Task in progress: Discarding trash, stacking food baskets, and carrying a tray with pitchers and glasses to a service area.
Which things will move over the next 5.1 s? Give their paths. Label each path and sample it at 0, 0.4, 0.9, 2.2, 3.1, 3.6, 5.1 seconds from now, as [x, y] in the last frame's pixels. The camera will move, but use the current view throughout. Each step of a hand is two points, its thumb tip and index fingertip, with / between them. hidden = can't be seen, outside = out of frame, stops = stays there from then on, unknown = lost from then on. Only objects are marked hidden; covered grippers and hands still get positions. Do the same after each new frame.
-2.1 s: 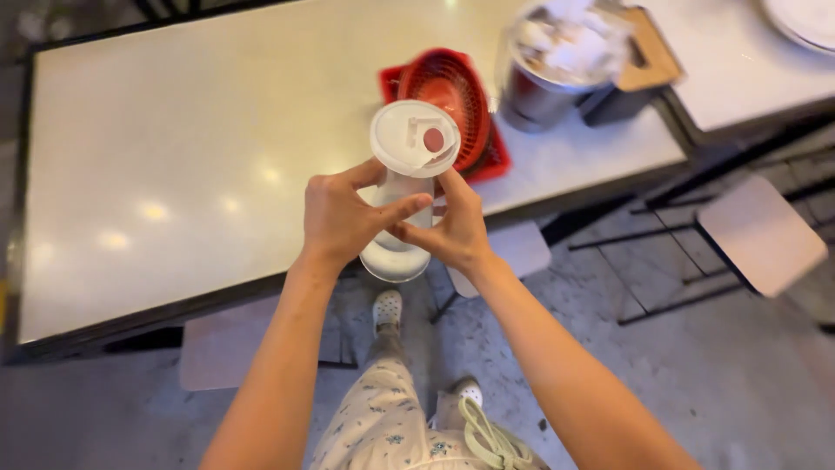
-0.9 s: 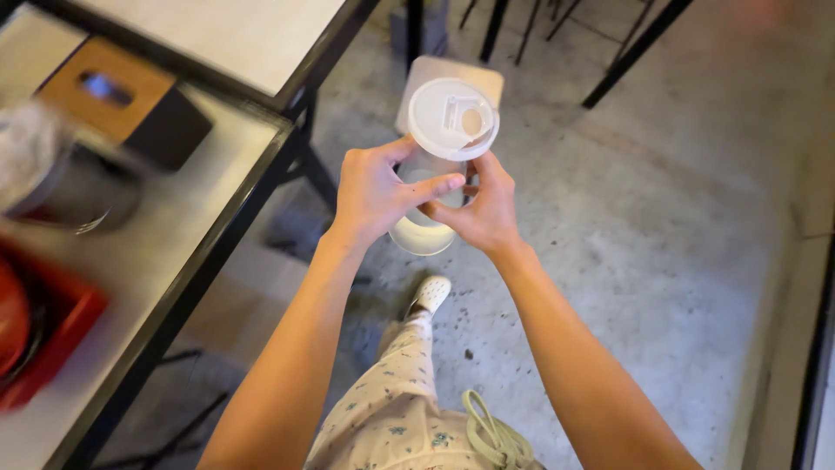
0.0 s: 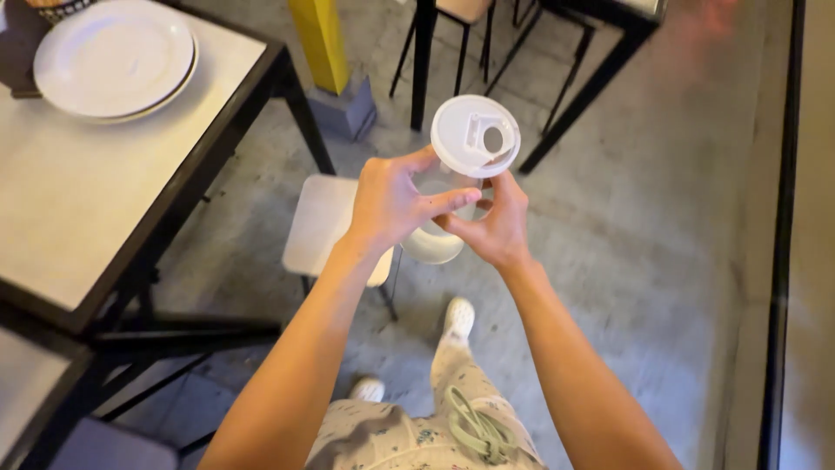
clear plastic jug with white lid: [457, 178] [486, 113] [506, 64] outside outside outside outside
left hand: [474, 197]/[452, 154] [549, 77]/[525, 45] outside outside outside outside outside/[149, 14]
right hand: [439, 210]/[469, 160] [502, 110]/[527, 59] [528, 26]/outside outside outside outside outside

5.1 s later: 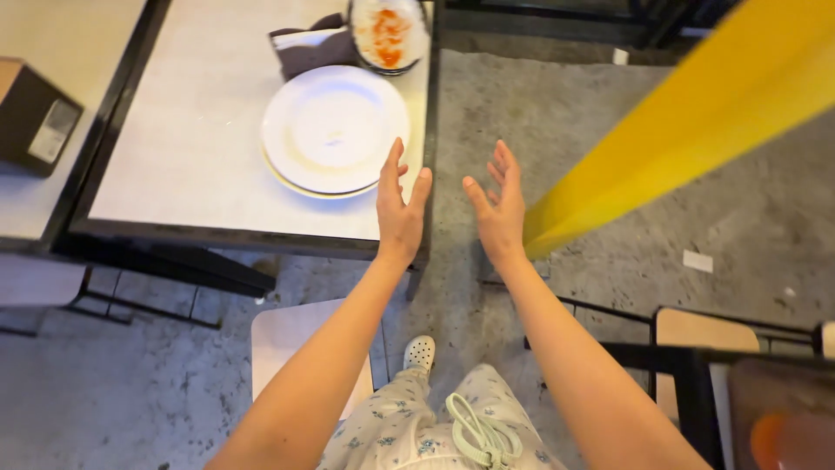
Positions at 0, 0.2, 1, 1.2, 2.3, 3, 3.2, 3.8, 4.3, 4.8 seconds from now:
black oval basket: [388, 33] [388, 33] [388, 15] [391, 23] [402, 66] [331, 205] [333, 233] [307, 349] [177, 350] [9, 292]
sauce-stained paper liner: [388, 33] [388, 33] [387, 15] [390, 23] [400, 68] [331, 209] [331, 239] [303, 356] [172, 358] outside
left hand: [428, 174]/[398, 141] [403, 152]/[374, 123] [371, 82]/[344, 69] [371, 73]/[344, 62] [355, 91]/[336, 80] [276, 208]/[262, 188] [276, 235]/[263, 215] [256, 342]/[238, 323] [138, 348]/[117, 332] outside
right hand: [465, 181]/[502, 144] [447, 156]/[480, 119] [408, 65]/[431, 45] [414, 63]/[440, 48] [467, 89]/[462, 60] [425, 198]/[414, 166] [428, 222]/[416, 189] [404, 310]/[386, 280] [294, 306]/[272, 277] [154, 275]/[135, 241]

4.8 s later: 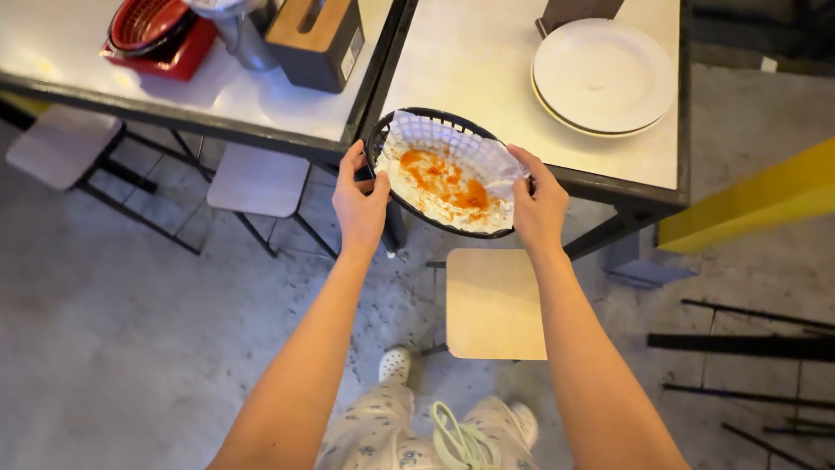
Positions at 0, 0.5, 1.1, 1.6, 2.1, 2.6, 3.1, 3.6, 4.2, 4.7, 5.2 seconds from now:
black oval basket: [445, 172] [436, 132] [435, 96] [437, 81] [443, 85] [451, 92] stops
sauce-stained paper liner: [445, 176] [431, 134] [429, 90] [429, 69] [435, 71] [433, 79] [435, 77] [438, 80] [440, 86] [413, 4] outside
left hand: [384, 173]/[360, 142] [374, 138]/[346, 99] [385, 101]/[354, 45] [389, 89]/[383, 12] [404, 73]/[412, 18] [403, 80]/[407, 23] [408, 92]/[421, 37] [404, 100]/[447, 32] [410, 78]/[413, 73] [403, 21]/[402, 17] outside
right hand: [521, 182]/[515, 148] [499, 130]/[496, 101] [491, 81]/[491, 59] [487, 58]/[485, 41] [468, 77]/[476, 61] [450, 123]/[480, 75] [462, 119]/[466, 108] [440, 119]/[465, 104] [464, 105]/[467, 99] [426, 26]/[415, 4] outside

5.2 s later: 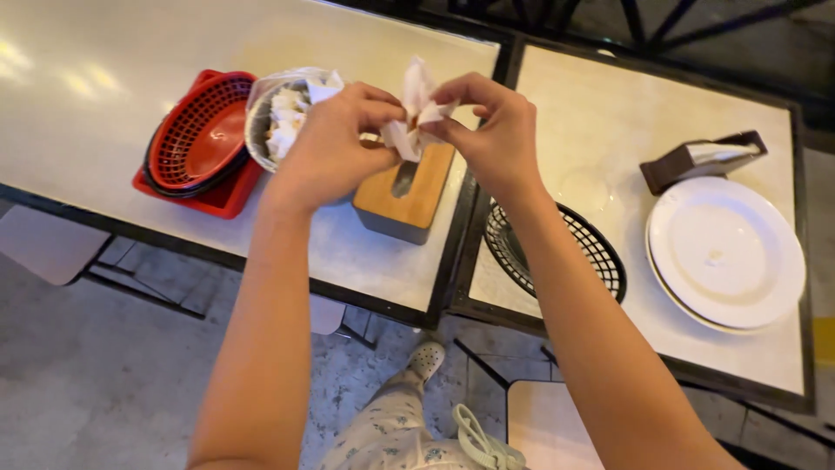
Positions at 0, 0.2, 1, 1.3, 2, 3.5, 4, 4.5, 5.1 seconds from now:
black oval basket: [561, 255] [561, 255] [561, 255] [561, 255] [561, 255] [538, 252] [531, 265] [484, 305] [379, 331]
sauce-stained paper liner: [415, 115] [347, 100] [320, 137] [322, 128] hidden hidden hidden hidden hidden
left hand: [396, 157]/[406, 122] [338, 137]/[335, 110] [309, 147]/[312, 132] [309, 142]/[314, 135] [315, 137]/[311, 122] [511, 229]/[524, 210] [479, 222]/[491, 196] [426, 271]/[429, 243] [304, 310]/[298, 281]
right hand: [428, 125]/[438, 101] [364, 111]/[372, 76] [338, 145]/[332, 135] [331, 137]/[329, 88] [354, 107]/[344, 93] [589, 258]/[602, 246] [594, 274]/[597, 266] [551, 316]/[558, 305] [447, 334]/[457, 315]

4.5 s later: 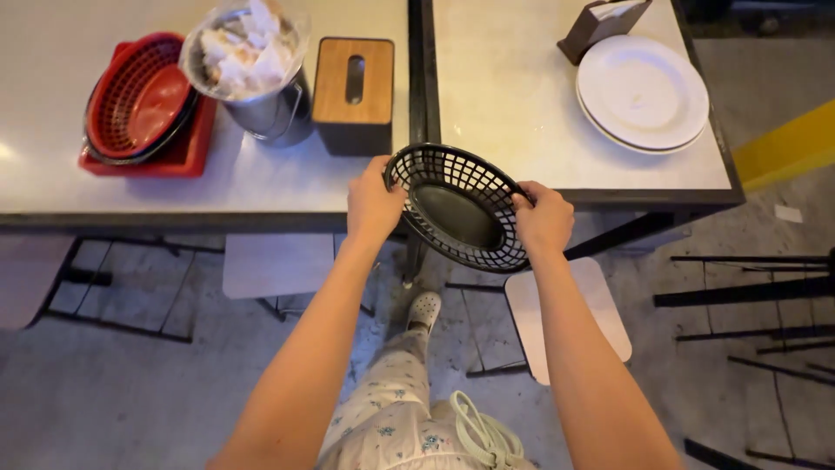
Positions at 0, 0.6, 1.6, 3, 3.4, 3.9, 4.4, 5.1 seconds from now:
black oval basket: [458, 208] [357, 274] [137, 157] outside outside outside outside outside
stack of red and black oval baskets: [144, 99] [144, 99] [144, 99] [144, 99] [144, 99] [144, 99] [144, 99] [184, 108]
left hand: [397, 185]/[392, 159] [293, 244]/[279, 221] [118, 114]/[140, 129] [17, 134]/[15, 133] outside [22, 144]/[22, 140] [44, 110]/[16, 96] [189, 118]/[181, 75]
right hand: [517, 196]/[520, 186] [431, 233]/[435, 215] [276, 171]/[286, 156] [130, 126]/[140, 119] [103, 146]/[113, 137] [100, 161]/[117, 150] [133, 101]/[139, 98] [253, 136]/[275, 114]

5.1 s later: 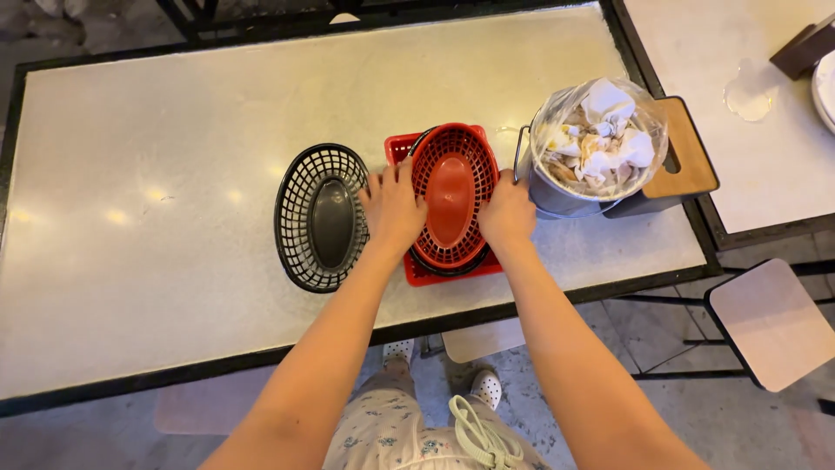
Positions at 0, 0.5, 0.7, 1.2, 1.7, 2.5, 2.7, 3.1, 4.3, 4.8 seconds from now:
black oval basket: [325, 218] [325, 218] [325, 218] [325, 218] [351, 271] hidden hidden hidden hidden hidden
stack of red and black oval baskets: [450, 198] [405, 178] [345, 191] [319, 223] [361, 188] [455, 203] [456, 203] [454, 204] [482, 240] [599, 339]
red rectangular tray: [450, 215] [450, 215] [450, 215] [450, 215] [450, 215] [450, 215] [450, 215] [453, 219] [471, 255] [564, 333]
left hand: [420, 202]/[406, 159] [354, 166]/[349, 134] [295, 175]/[290, 149] [281, 210]/[278, 189] [321, 181]/[311, 158] [418, 200]/[409, 174] [418, 199]/[388, 165] [419, 206]/[399, 195] [438, 239]/[415, 224] [531, 327]/[498, 306]
right hand: [485, 206]/[504, 179] [447, 170]/[467, 149] [392, 185]/[405, 159] [364, 224]/[373, 197] [411, 172]/[419, 149] [504, 197]/[506, 170] [498, 203]/[515, 175] [493, 205]/[503, 185] [518, 233]/[528, 208] [618, 311]/[626, 279]

